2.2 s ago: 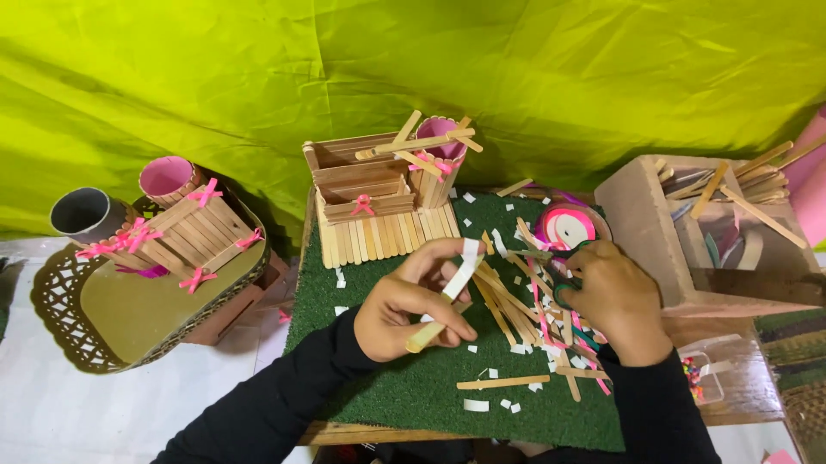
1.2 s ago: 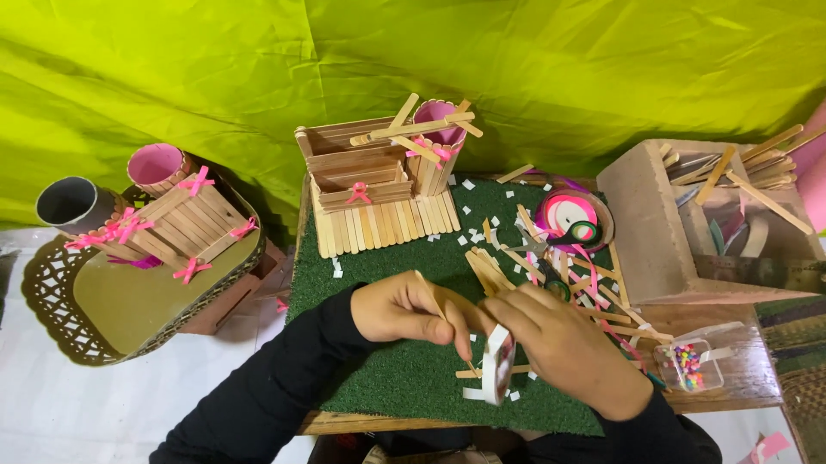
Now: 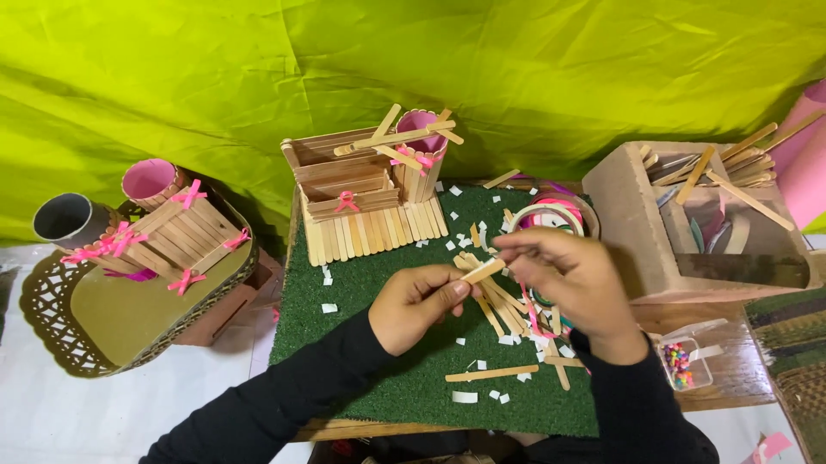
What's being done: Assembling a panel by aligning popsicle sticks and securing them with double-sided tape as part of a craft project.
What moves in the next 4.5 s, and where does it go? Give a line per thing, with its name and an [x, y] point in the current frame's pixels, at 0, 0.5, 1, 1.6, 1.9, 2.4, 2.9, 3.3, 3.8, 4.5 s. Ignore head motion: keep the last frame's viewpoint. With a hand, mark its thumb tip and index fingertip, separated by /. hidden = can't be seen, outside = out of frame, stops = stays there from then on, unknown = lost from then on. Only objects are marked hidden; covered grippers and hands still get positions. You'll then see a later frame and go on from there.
popsicle stick with white tape: [467, 280] [451, 296] [457, 289] [444, 305] [445, 306] [441, 313] stops
left hand: [463, 284]/[474, 295] [451, 297]/[460, 290] [458, 298]/[463, 290] [458, 296]/[462, 285] [457, 303]/[471, 273] [454, 305]/[470, 285] stops
right hand: [513, 265]/[498, 244] [483, 277]/[481, 253] [485, 274]/[487, 252] [475, 276]/[477, 271] [469, 288]/[478, 269] [468, 291]/[477, 277] [479, 276]/[486, 270] [484, 269]/[483, 280] [483, 281]/[491, 286] [486, 279]/[485, 275]

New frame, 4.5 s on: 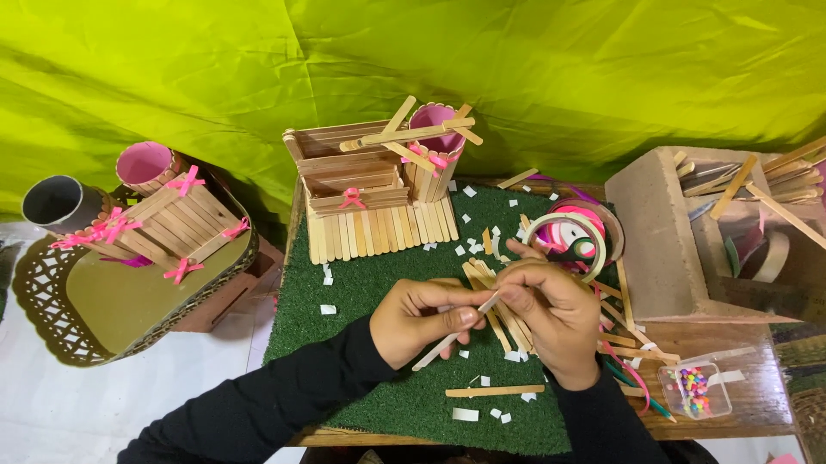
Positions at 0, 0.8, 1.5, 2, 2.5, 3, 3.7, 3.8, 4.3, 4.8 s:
right hand: [503, 292]/[502, 287] [487, 301]/[495, 293] [489, 298]/[502, 290] [500, 286]/[504, 300] [498, 294]/[504, 304] [487, 299]/[495, 278] [505, 286]/[497, 286] [505, 281]/[509, 270] [504, 300]/[545, 323] [497, 308]/[528, 329]

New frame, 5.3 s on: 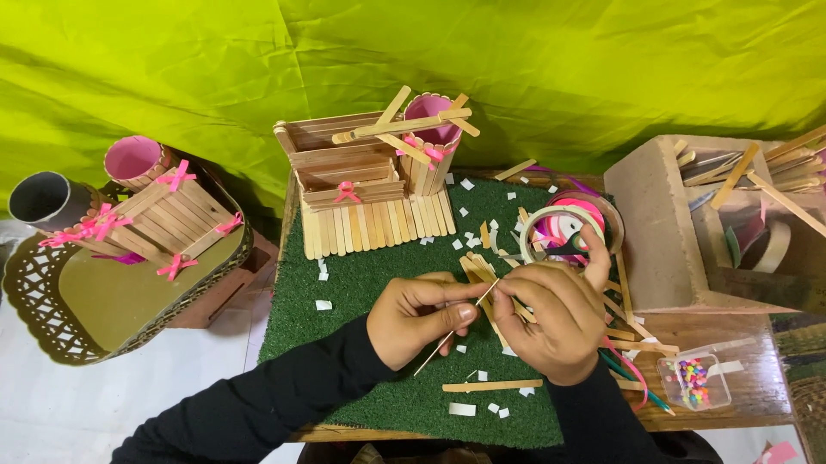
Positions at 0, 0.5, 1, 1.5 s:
right hand: [495, 286]/[503, 287] [503, 284]/[509, 302] [505, 290]/[507, 301] [497, 298]/[502, 281]

